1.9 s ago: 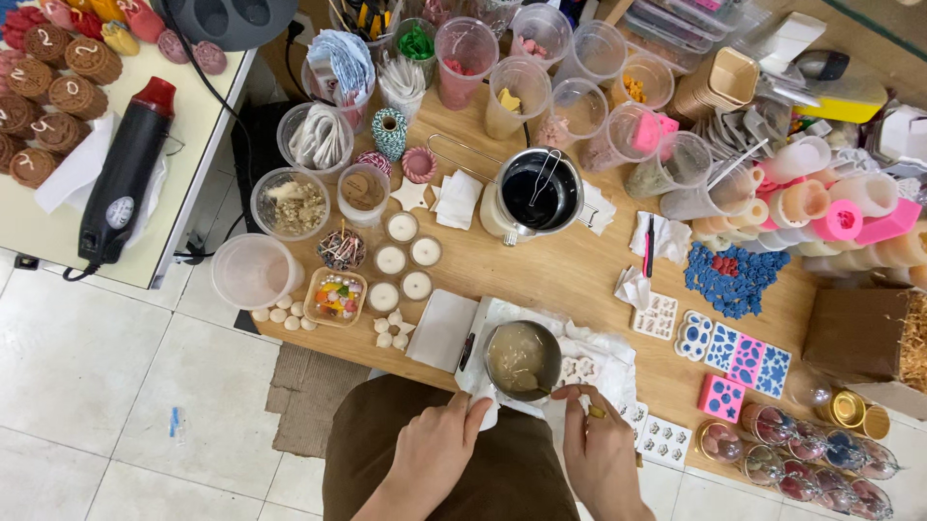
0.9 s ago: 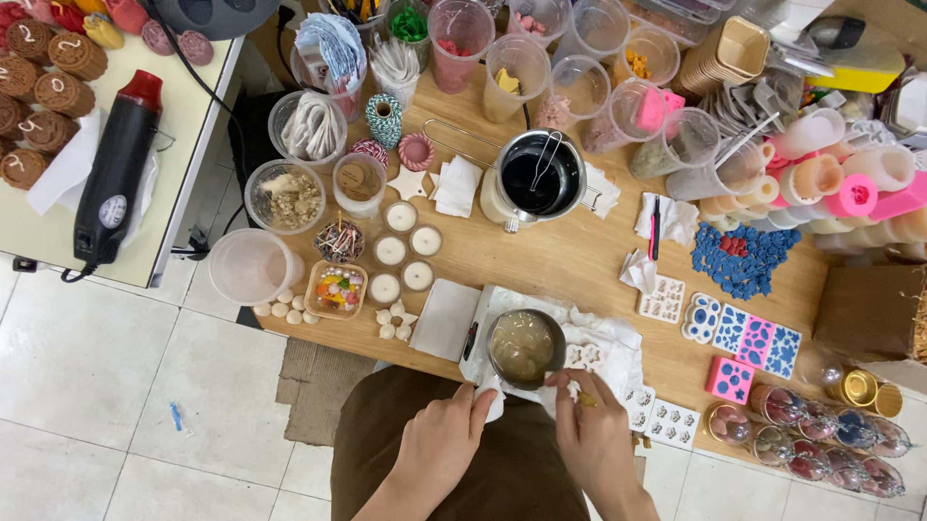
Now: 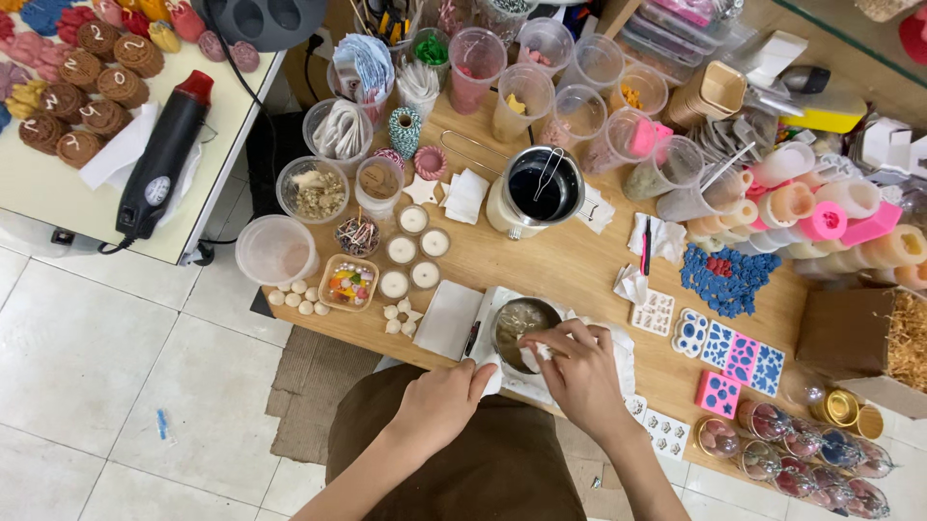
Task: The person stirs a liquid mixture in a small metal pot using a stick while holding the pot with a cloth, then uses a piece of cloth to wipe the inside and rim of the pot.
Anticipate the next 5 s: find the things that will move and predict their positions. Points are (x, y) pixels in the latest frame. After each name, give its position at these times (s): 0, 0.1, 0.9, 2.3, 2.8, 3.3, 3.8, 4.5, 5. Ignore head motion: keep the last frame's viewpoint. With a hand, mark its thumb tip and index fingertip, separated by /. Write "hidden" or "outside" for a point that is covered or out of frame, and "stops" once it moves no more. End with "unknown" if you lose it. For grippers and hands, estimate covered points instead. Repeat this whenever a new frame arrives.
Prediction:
gold stirring spoon: (524, 340) (543, 336) (553, 335) (572, 334) (570, 341) (567, 347) (558, 350) (564, 358) (559, 357)
crumpled white tissue: (535, 355) (552, 348) (543, 350) (583, 349) (583, 356) (575, 363) (567, 367) (567, 373) (565, 374)
left hand: (491, 370)/(467, 387) (491, 370)/(468, 388) (496, 368)/(474, 381) (496, 366)/(475, 382) (490, 359)/(475, 395) (486, 387)/(479, 370) (488, 380)/(471, 376) stops
right hand: (545, 346)/(541, 346) (548, 344)/(546, 346) (551, 340)/(554, 348) (579, 339)/(571, 334) (596, 340)/(586, 337) (593, 340)/(580, 340) (582, 345)/(569, 344) (580, 350)/(569, 344) (574, 353)/(565, 345)

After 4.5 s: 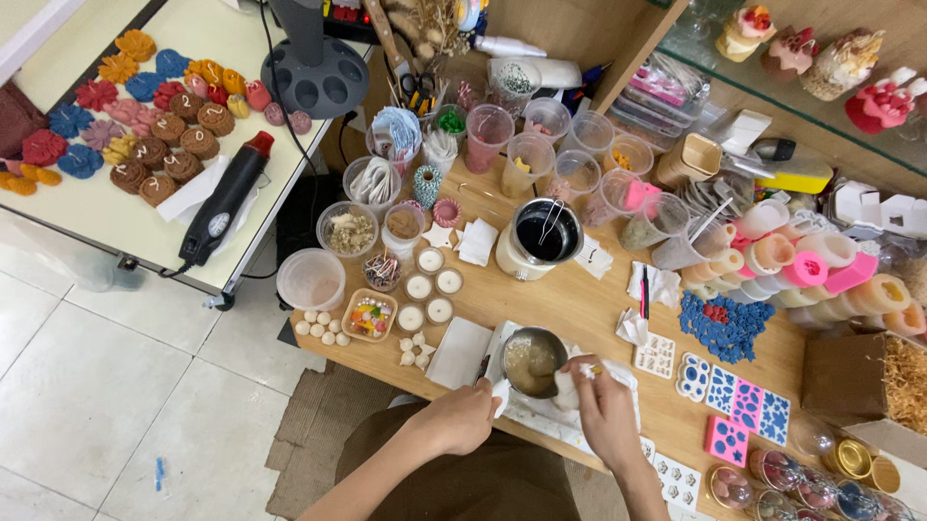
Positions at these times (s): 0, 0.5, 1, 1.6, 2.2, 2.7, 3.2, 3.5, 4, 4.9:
gold stirring spoon: (565, 372) (560, 372) (559, 354) (556, 363) (560, 370) (558, 355) (553, 369) (562, 355) (547, 365) (544, 353)
crumpled white tissue: (568, 386) (566, 388) (572, 368) (567, 373) (577, 374) (567, 371) (563, 384) (577, 369) (558, 382) (555, 371)

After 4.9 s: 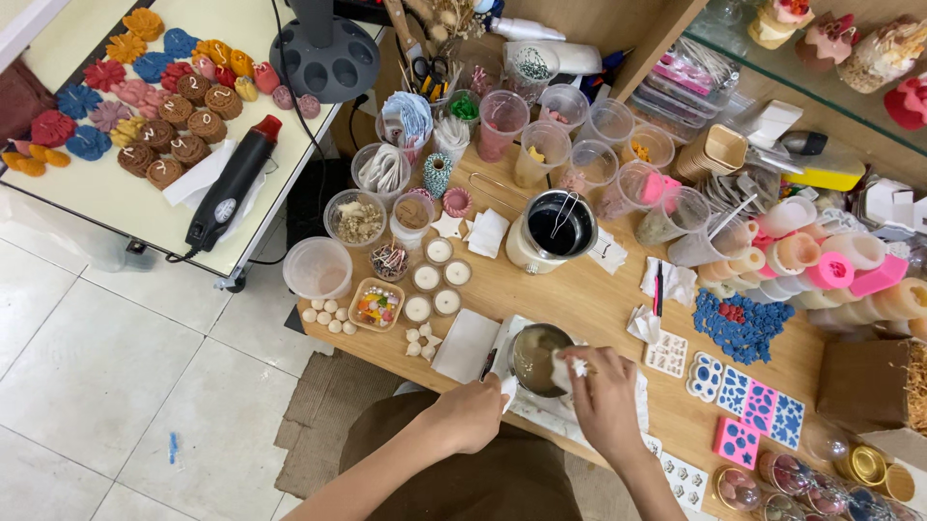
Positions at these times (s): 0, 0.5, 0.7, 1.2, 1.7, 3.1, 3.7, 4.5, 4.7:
gold stirring spoon: (553, 353) (548, 363) (553, 353) (546, 355) (541, 363) (543, 357) (574, 363) (571, 387) (573, 386)
crumpled white tissue: (565, 372) (557, 380) (561, 372) (554, 374) (552, 379) (557, 374) (593, 384) (604, 424) (607, 428)
right hand: (580, 362)/(571, 357) (574, 367)/(567, 361) (577, 367)/(569, 359) (569, 367)/(561, 357) (568, 367)/(558, 359) (571, 380)/(555, 361) (613, 385)/(606, 369) (608, 434)/(593, 403) (612, 439)/(594, 405)

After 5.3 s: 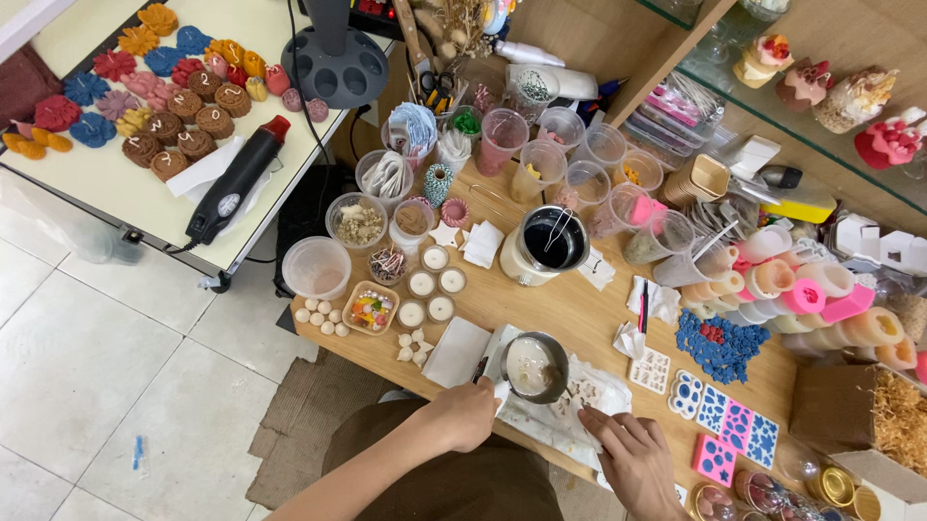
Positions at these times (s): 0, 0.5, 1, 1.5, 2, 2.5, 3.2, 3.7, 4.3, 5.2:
gold stirring spoon: (569, 398) (571, 390) (582, 395) (581, 395) (577, 390) (581, 392) (575, 383) (567, 362) stops
crumpled white tissue: (592, 433) (596, 431) (605, 425) (605, 427) (601, 424) (606, 433) (598, 410) (580, 383) (563, 376) (594, 374)
right hand: (604, 446)/(588, 415) (604, 444)/(590, 412) (607, 424)/(607, 404) (612, 430)/(610, 406) (609, 433)/(607, 409) (610, 438)/(608, 414) (598, 407)/(601, 389) (587, 377)/(585, 364) (568, 371)/(569, 367) (601, 367)/(599, 357)

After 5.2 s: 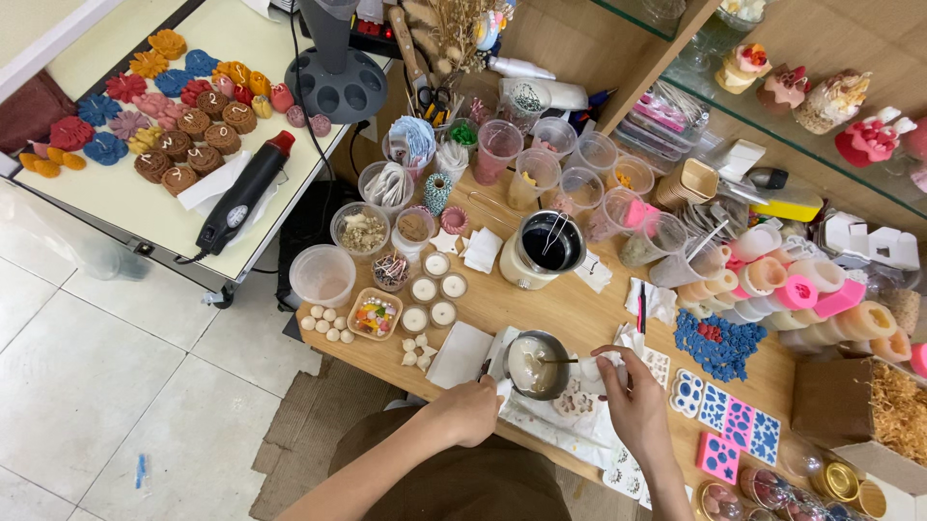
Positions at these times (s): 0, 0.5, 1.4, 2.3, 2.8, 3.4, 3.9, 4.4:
gold stirring spoon: (568, 362) (569, 357) (552, 353) (547, 373) (553, 374) (558, 371) (564, 373) (546, 377)
crumpled white tissue: (594, 370) (594, 376) (570, 352) (571, 364) (573, 368) (575, 365) (582, 367) (564, 373)
right hand: (601, 363)/(598, 354) (583, 390)/(591, 361) (567, 356)/(575, 352) (582, 363)/(577, 354) (576, 373)/(568, 359) (587, 374)/(577, 356) (582, 378)/(574, 368) (579, 375)/(574, 365)

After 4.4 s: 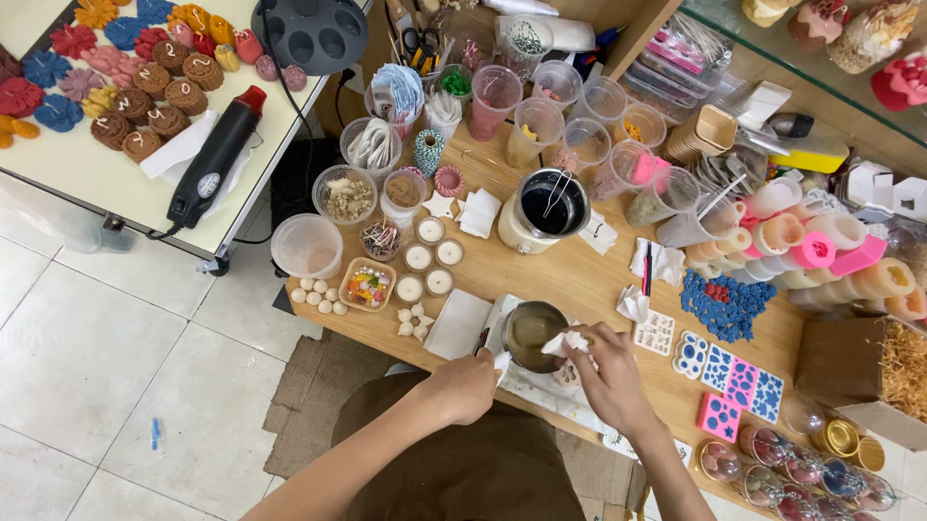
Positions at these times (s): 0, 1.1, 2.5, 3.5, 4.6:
gold stirring spoon: (546, 347) (545, 346) (556, 330) (572, 335) (572, 335)
crumpled white tissue: (565, 344) (569, 338) (574, 327) stops
right hand: (581, 346)/(575, 336) (574, 344)/(565, 330) (577, 345)/(572, 341) (635, 316)/(625, 295) (521, 251)/(510, 257)

